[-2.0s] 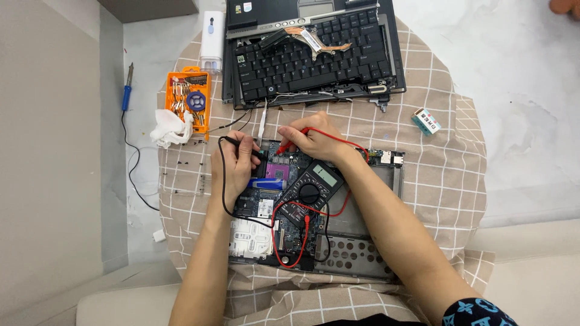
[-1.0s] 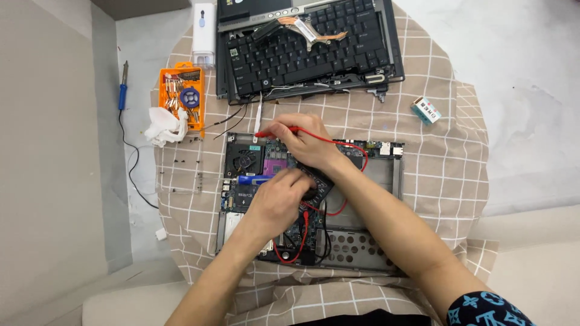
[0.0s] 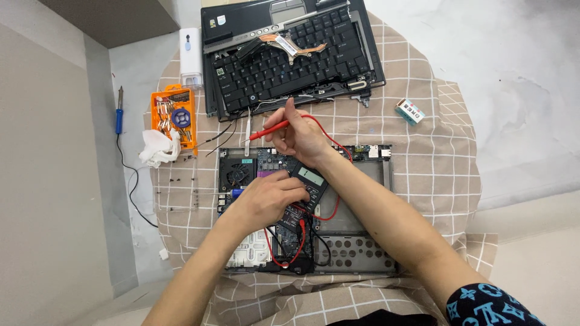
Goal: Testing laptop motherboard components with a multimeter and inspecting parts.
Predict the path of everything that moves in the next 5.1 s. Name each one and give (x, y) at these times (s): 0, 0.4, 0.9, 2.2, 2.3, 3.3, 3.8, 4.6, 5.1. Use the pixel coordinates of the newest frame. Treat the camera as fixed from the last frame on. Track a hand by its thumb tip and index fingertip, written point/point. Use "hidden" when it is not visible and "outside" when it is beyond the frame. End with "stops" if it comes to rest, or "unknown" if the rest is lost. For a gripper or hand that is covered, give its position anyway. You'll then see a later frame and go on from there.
red test probe: (270, 129) (268, 135) (281, 138) (288, 139) (288, 139) (288, 138) (289, 139) (288, 139) (294, 131)
left hand: (292, 193)/(299, 200) (294, 201)/(298, 196) (256, 187)/(267, 177) (267, 169)/(266, 170) stops
right hand: (292, 98)/(265, 123) (287, 102)/(263, 128) (271, 121)/(279, 132) (275, 118)/(291, 131) (275, 118)/(291, 131) (275, 119)/(292, 132) (275, 119)/(291, 131) (275, 118)/(293, 130) (284, 105)/(297, 126)

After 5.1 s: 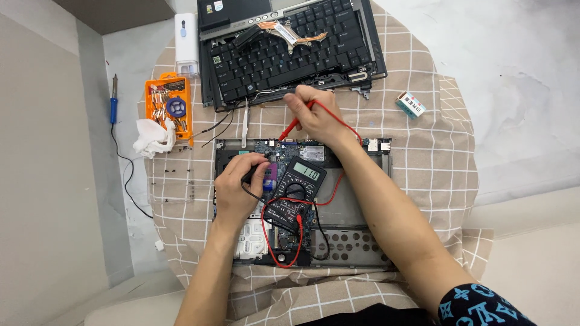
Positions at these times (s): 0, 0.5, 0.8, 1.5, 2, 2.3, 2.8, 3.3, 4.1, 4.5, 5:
right hand: (284, 95)/(296, 118) (275, 106)/(290, 122) (273, 109)/(290, 121) (285, 145)/(284, 136) (286, 147)/(283, 137) (287, 148)/(285, 138) (287, 146)/(285, 137) (284, 139)/(286, 131) (284, 143)/(285, 137) stops

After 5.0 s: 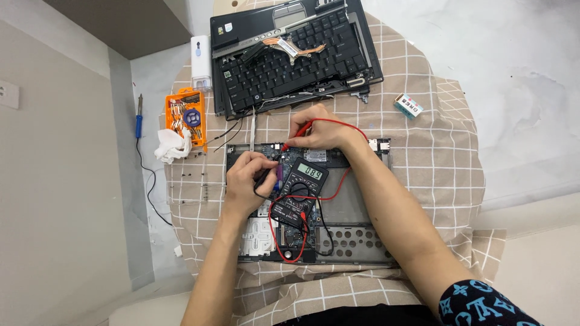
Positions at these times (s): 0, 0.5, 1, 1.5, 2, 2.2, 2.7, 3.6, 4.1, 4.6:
red test probe: (298, 135) (299, 134) (299, 129) (299, 136) (299, 139) (300, 139) (300, 138) (329, 215) (312, 240) (302, 254)
black test probe: (263, 177) (258, 178) (259, 178) (259, 178) (259, 179) (259, 179) (251, 182) (250, 277) (265, 264) (269, 266)
left hand: (272, 169)/(276, 166) (272, 175)/(274, 171) (272, 176)/(274, 173) (270, 174)/(273, 172) (270, 175)/(272, 173) (271, 175)/(273, 173) (263, 179)/(263, 175) (264, 266)/(268, 263) (278, 256)/(280, 254) (278, 256)/(282, 255)
right hand: (288, 145)/(289, 140) (287, 145)/(288, 138) (289, 135)/(291, 132) (290, 143)/(292, 139) (290, 148)/(290, 144) (291, 148)/(291, 143) (291, 149)/(291, 143) (323, 213)/(319, 209) (300, 242)/(293, 241) (299, 256)/(291, 253)

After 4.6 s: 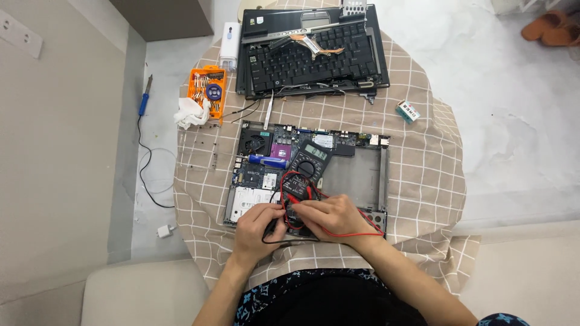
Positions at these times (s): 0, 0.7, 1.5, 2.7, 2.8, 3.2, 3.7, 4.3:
black test probe: (272, 224) (273, 223) (274, 223) (274, 219) (274, 219) (274, 220) (275, 217) (274, 211)

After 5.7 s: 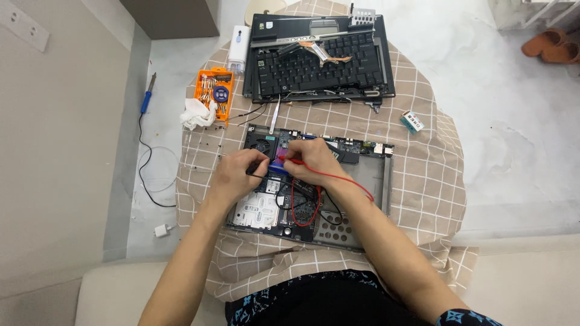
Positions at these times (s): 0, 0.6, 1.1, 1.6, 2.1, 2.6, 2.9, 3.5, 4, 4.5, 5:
red test probe: (293, 160) (285, 169) (287, 168) (293, 167) (301, 164) (302, 161) (302, 164) (299, 165) (302, 163) (302, 158) (304, 155)
black test probe: (256, 167) (263, 168) (265, 167) (267, 166) (274, 167) (275, 166) (275, 166) (275, 167) (274, 164) (272, 160) (276, 152)
left hand: (267, 161)/(267, 161) (273, 164)/(272, 164) (275, 160)/(273, 162) (276, 161)/(277, 160) (282, 166)/(286, 160) (282, 166)/(286, 161) (282, 166)/(286, 161) (281, 167)/(285, 162) (281, 165)/(282, 160) (279, 158)/(279, 157) (280, 146)/(283, 146)
right hand: (282, 161)/(288, 163) (281, 169)/(286, 170) (285, 167)/(287, 169) (290, 167)/(291, 166) (296, 165)/(296, 163) (300, 164)/(299, 160) (299, 165)/(298, 161) (295, 164)/(297, 164) (296, 164)/(300, 163) (296, 156)/(300, 158) (297, 153)/(299, 153)

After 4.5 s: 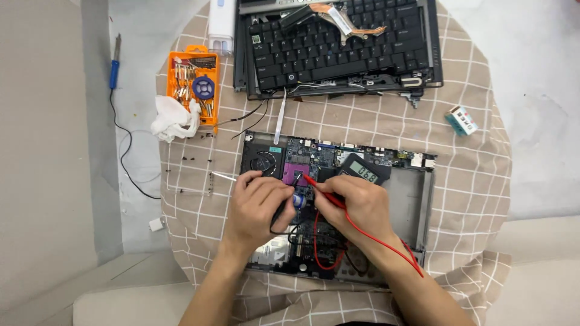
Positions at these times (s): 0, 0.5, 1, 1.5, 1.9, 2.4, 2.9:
black digital multimeter: (346, 191) (346, 191) (346, 191) (346, 191) (346, 191) (361, 199) outside
red test probe: (324, 193) (327, 192) (324, 194) (324, 196) (366, 191) (409, 215) outside
black test probe: (284, 200) (290, 195) (297, 193) (296, 197) (318, 203) (355, 226) hidden
left hand: (294, 197)/(293, 195) (296, 186)/(299, 185) (304, 189)/(303, 186) (305, 191)/(304, 187) (318, 196)/(325, 193) (368, 226)/(359, 195) outside
right hand: (316, 190)/(321, 193) (318, 187)/(320, 189) (316, 187)/(323, 193) (318, 188)/(325, 198) (353, 194)/(351, 193) (386, 233)/(405, 192) outside

